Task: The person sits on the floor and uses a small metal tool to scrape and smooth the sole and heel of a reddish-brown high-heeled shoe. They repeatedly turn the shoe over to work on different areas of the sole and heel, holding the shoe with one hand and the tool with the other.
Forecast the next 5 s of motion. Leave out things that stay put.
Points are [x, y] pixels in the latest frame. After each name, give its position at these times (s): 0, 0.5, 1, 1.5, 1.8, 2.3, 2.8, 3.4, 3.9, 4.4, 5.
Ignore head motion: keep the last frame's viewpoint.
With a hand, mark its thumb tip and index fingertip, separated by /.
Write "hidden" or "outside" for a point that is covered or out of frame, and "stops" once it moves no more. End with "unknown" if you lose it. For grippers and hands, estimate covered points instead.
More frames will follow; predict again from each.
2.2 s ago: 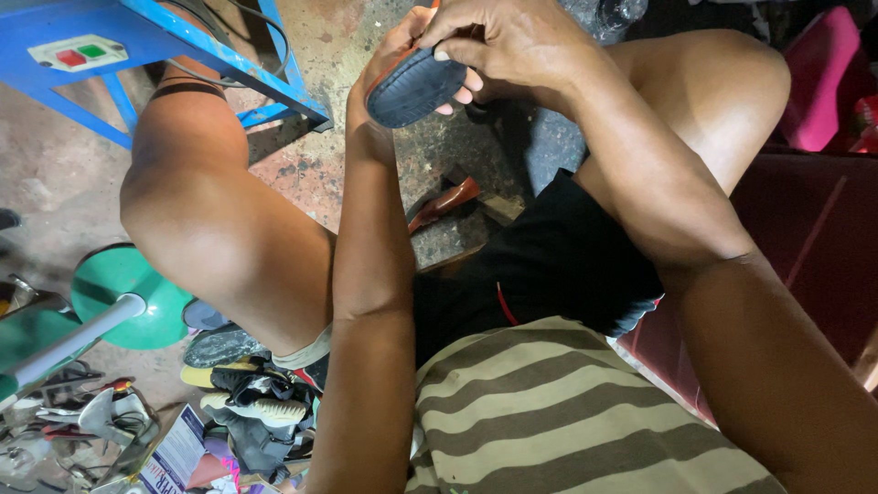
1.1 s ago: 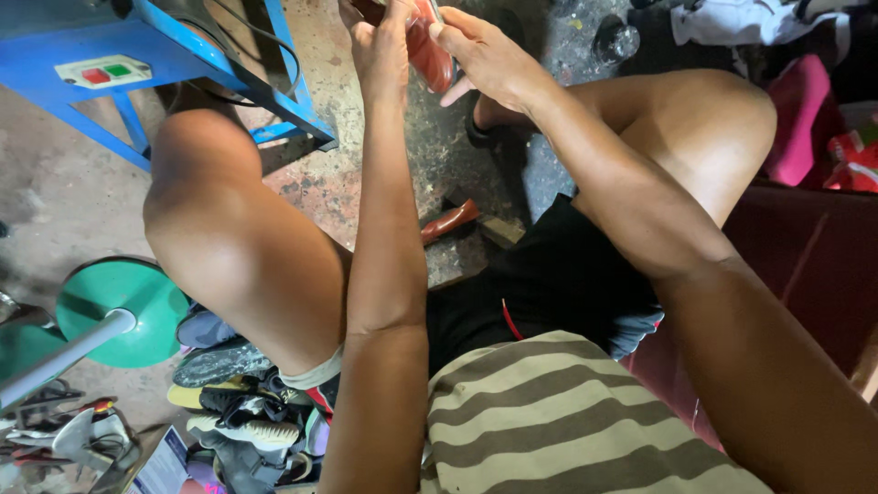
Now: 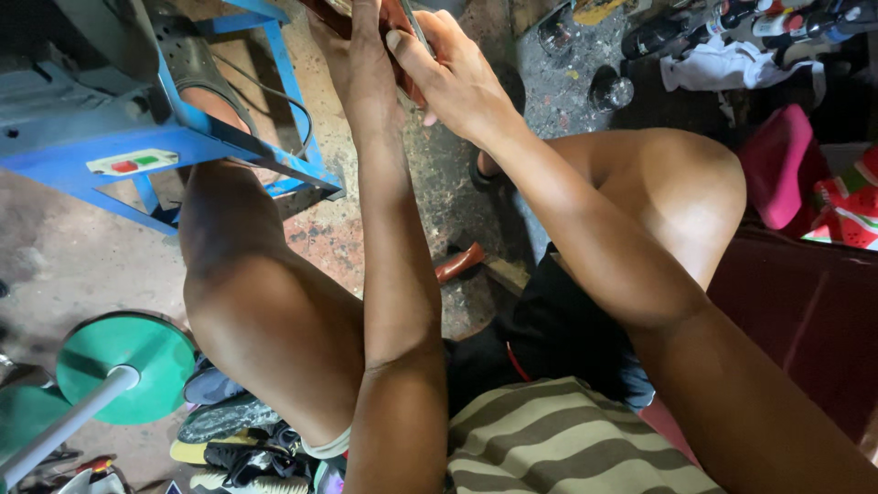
right hand: [397, 38]/[389, 30] [394, 28]/[390, 17] [394, 21]/[384, 8] [394, 24]/[385, 9] [396, 26]/[386, 9] [392, 22]/[383, 14] [394, 20]/[396, 39] [399, 24]/[390, 16] [401, 29]/[396, 16] [403, 34]/[398, 15] [403, 31]/[404, 41]

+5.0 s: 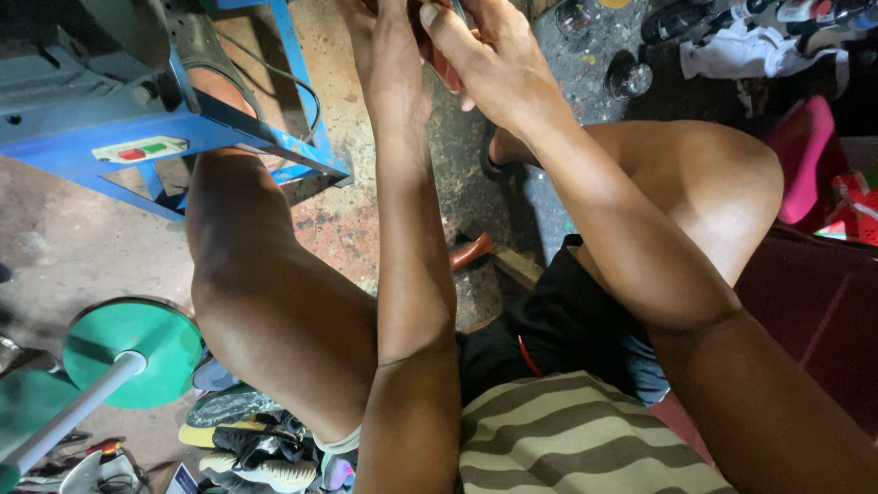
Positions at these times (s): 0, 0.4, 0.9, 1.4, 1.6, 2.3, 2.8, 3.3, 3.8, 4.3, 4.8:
reddish-brown heeled shoe with black sole: [423, 22] [421, 20] [422, 19] [416, 19] [420, 21] [426, 19] [426, 20] [402, 73] [442, 120] [471, 153] [540, 149]
left hand: outside outside outside outside outside outside outside [362, 28]/[434, 22] [426, 56]/[486, 86] [462, 105]/[528, 143] [432, 129]/[498, 127]
right hand: [427, 9]/[427, 20] [434, 18]/outside [433, 22]/[424, 4] [427, 14]/outside [431, 15]/outside [438, 21]/outside [440, 29]/outside [466, 65]/[459, 40] [476, 87]/[466, 79] unknown

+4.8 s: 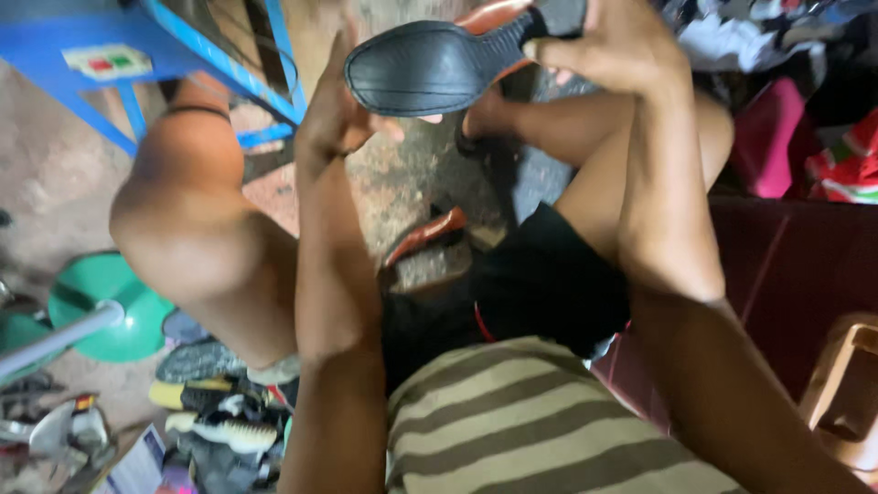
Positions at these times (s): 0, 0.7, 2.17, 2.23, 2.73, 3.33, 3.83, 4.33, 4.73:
reddish-brown heeled shoe with black sole: [456, 58] outside [464, 47] [465, 51] [446, 93] [429, 91] [420, 77] [400, 22] outside
left hand: [351, 21]/[420, 39] outside outside/[426, 19] [366, 1]/[439, 26] [419, 45]/[492, 86] [422, 48]/[422, 60] [406, 33]/[399, 50] outside outside
right hand: [533, 53]/[545, 36] [582, 9]/outside [552, 37]/outside [549, 39]/outside [537, 45]/[550, 32] [492, 44]/[482, 58] [428, 49]/[421, 58] [399, 25]/[396, 16] outside

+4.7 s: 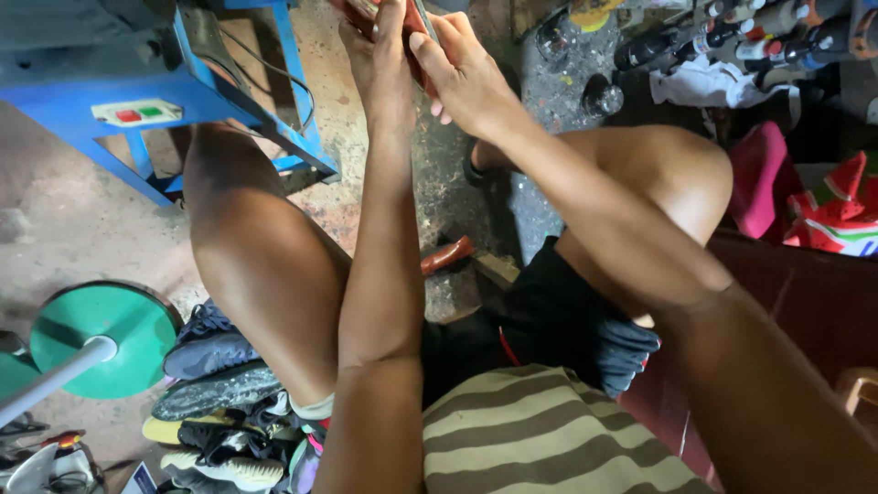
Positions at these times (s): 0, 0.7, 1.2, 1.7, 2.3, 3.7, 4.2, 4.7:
reddish-brown heeled shoe with black sole: [414, 25] outside outside outside outside outside outside outside
left hand: [390, 2]/outside outside outside outside outside outside outside outside
right hand: [416, 39]/[409, 21] outside outside outside outside outside outside [427, 2]/outside

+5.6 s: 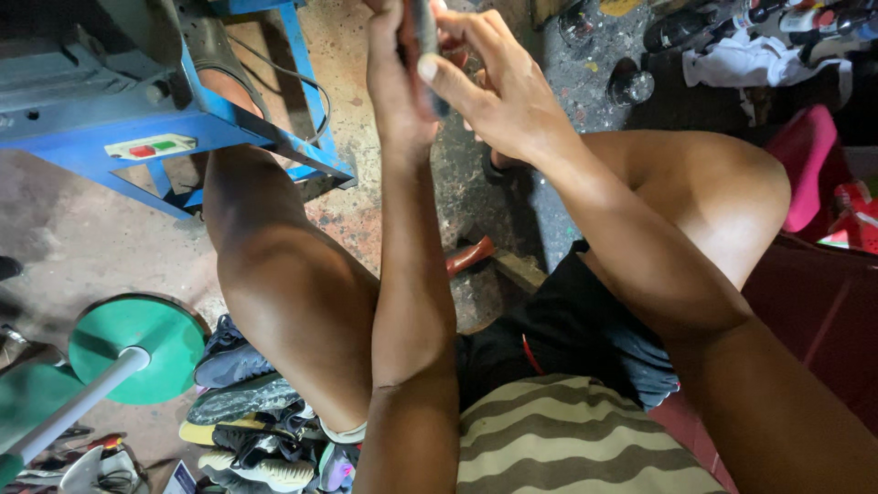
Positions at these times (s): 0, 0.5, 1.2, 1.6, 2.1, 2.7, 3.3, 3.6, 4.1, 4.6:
reddish-brown heeled shoe with black sole: [424, 48] [448, 110] [492, 127] [489, 91] [471, 105] [459, 111] [466, 95] [480, 84] [465, 137] [450, 120]
left hand: [385, 8]/[419, 6] [430, 57]/[500, 79] [443, 125]/[491, 90] [398, 89]/[404, 62] [370, 74]/[381, 69] [384, 76]/[376, 83] [372, 68]/[378, 71] [370, 68]/[382, 72] [450, 115]/[474, 129] [441, 88]/[456, 92]
right hand: [434, 63]/[440, 24] [518, 60]/[512, 51] [597, 49]/[581, 69] [573, 60]/[546, 69] [528, 104]/[493, 100] [511, 123]/[480, 126] [514, 104]/[497, 90] [535, 84]/[530, 71] unknown

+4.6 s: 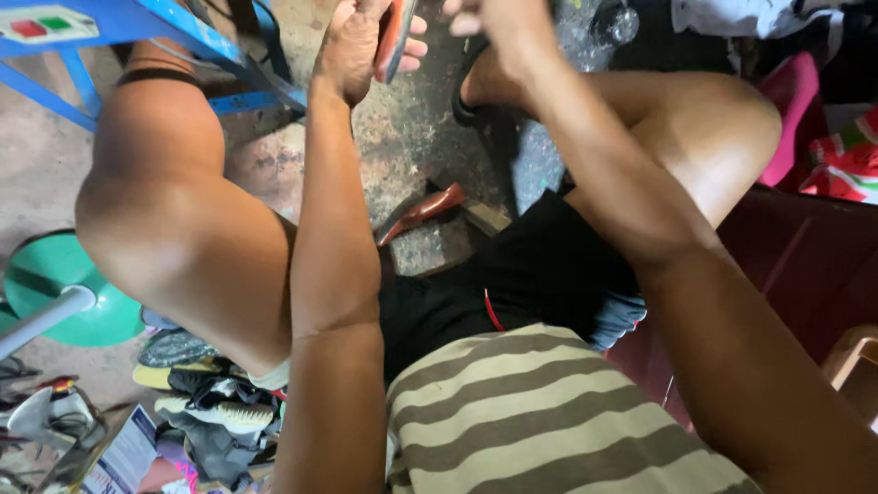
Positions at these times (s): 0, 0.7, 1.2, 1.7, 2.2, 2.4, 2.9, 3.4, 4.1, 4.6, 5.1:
reddish-brown heeled shoe with black sole: [395, 30] outside outside outside outside outside outside outside outside outside outside
left hand: outside/[402, 1] outside outside outside outside outside outside outside outside outside outside

